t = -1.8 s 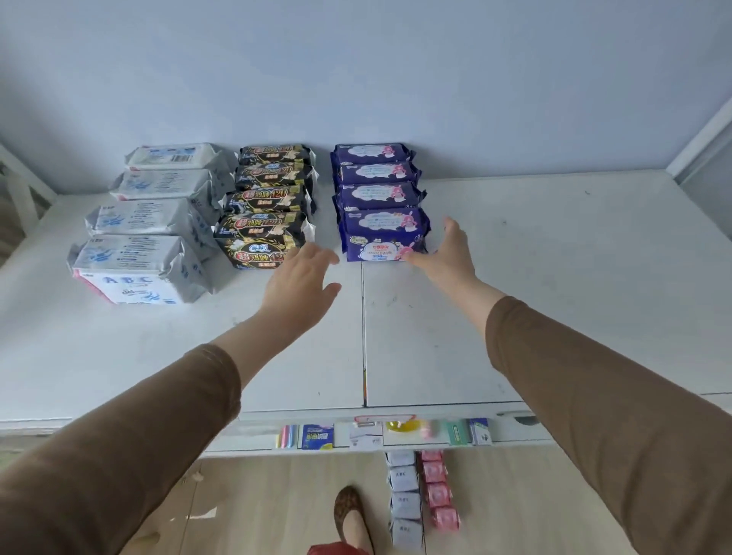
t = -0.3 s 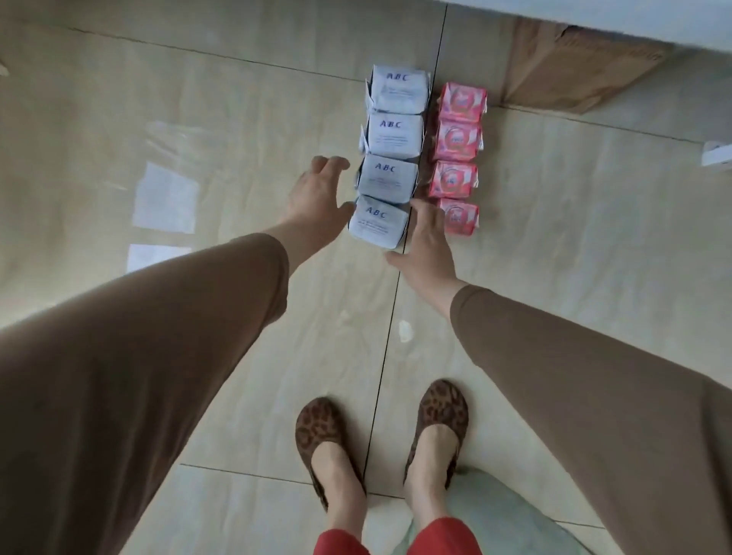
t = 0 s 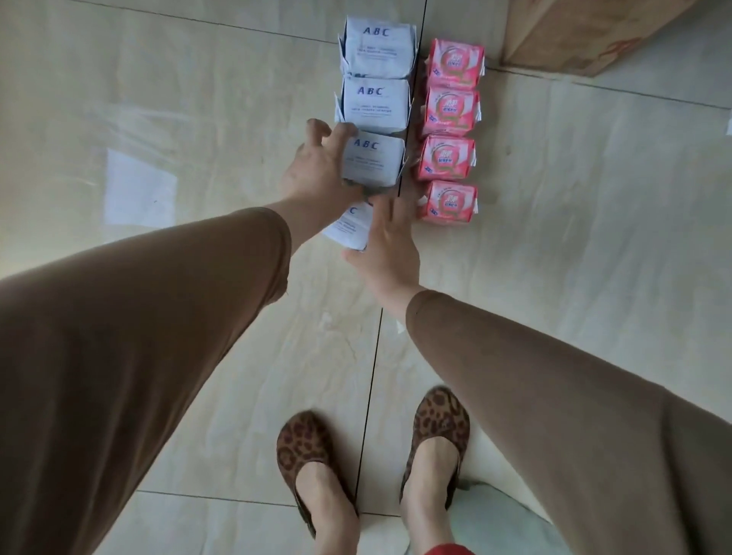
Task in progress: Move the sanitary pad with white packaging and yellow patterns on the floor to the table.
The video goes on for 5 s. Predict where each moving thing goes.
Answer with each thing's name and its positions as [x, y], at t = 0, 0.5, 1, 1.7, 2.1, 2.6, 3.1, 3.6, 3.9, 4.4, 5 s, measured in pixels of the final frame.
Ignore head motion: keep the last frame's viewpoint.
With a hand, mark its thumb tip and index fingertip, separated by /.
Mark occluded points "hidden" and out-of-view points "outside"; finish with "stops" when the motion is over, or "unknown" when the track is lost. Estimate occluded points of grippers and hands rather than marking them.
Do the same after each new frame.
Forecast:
white ABC pad pack with yellow pattern: [351, 227] [409, 267] hidden hidden hidden hidden hidden hidden hidden hidden hidden
white ABC pad pack with yellow pattern: [372, 160] [343, 195] hidden hidden hidden hidden hidden hidden hidden hidden hidden
left hand: [359, 194]/[354, 137] [328, 228]/[310, 181] unknown
right hand: [354, 249]/[372, 209] [422, 302]/[434, 248] unknown

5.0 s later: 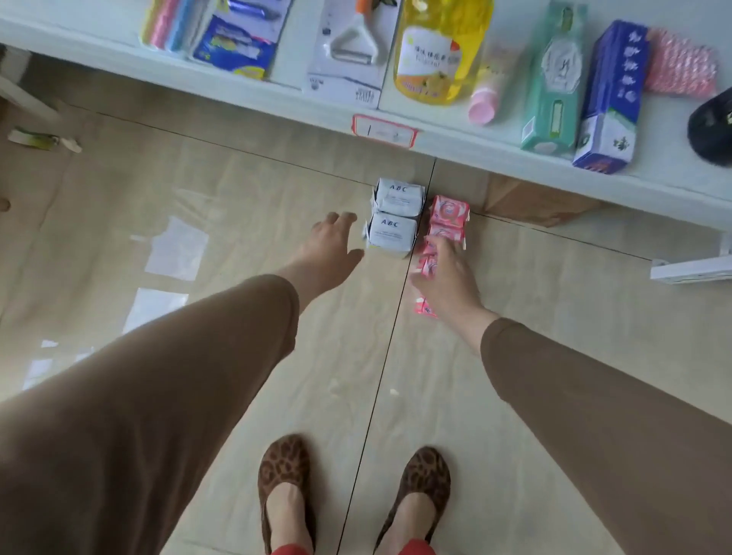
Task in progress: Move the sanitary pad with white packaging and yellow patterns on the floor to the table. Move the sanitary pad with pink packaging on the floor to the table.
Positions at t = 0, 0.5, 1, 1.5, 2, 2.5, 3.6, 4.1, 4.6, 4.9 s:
white ABC pad pack with yellow pattern: [391, 233] [379, 247] [383, 286] hidden hidden hidden hidden hidden hidden hidden
white ABC pad pack with yellow pattern: [399, 198] [404, 201] [371, 223] hidden hidden hidden hidden hidden hidden hidden
left hand: [359, 248]/[351, 215] [390, 221]/[394, 176] [362, 248]/[356, 209] unknown
right hand: [415, 277]/[425, 244] [384, 270]/[397, 243] [386, 311]/[400, 285] unknown

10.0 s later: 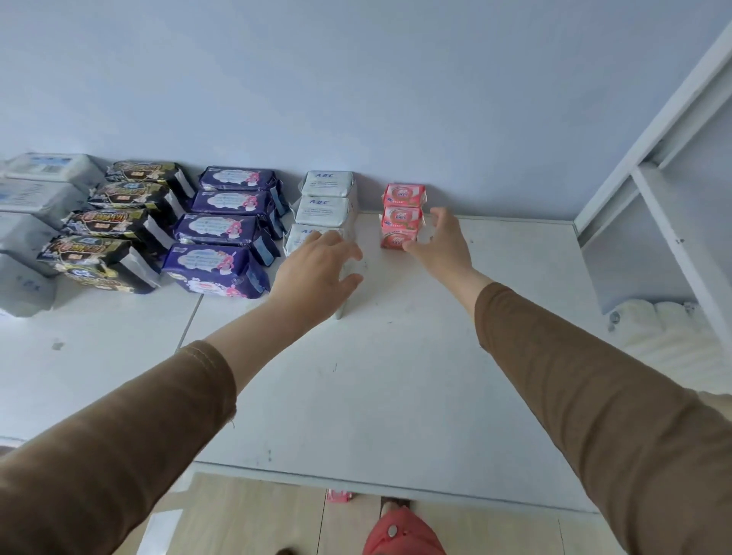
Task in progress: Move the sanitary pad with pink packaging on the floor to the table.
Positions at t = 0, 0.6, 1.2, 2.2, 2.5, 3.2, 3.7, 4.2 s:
pink sanitary pad pack: [339, 496] [339, 496] [339, 496] [336, 503] [348, 549] outside [412, 360] [417, 319]
pink sanitary pad pack: [338, 480] [338, 480] [338, 480] [341, 475] [326, 520] outside [379, 286] [399, 251]
left hand: [360, 271]/[360, 255] [213, 526]/[222, 493] outside [338, 482]/[337, 465] [324, 529]/[321, 506] outside/[303, 538] [369, 305]/[366, 270] [389, 262]/[385, 230]
right hand: [404, 245]/[428, 220] [291, 546]/[307, 498] outside [338, 510]/[344, 489] outside/[355, 541] outside [409, 386]/[429, 344] [417, 343]/[438, 301]

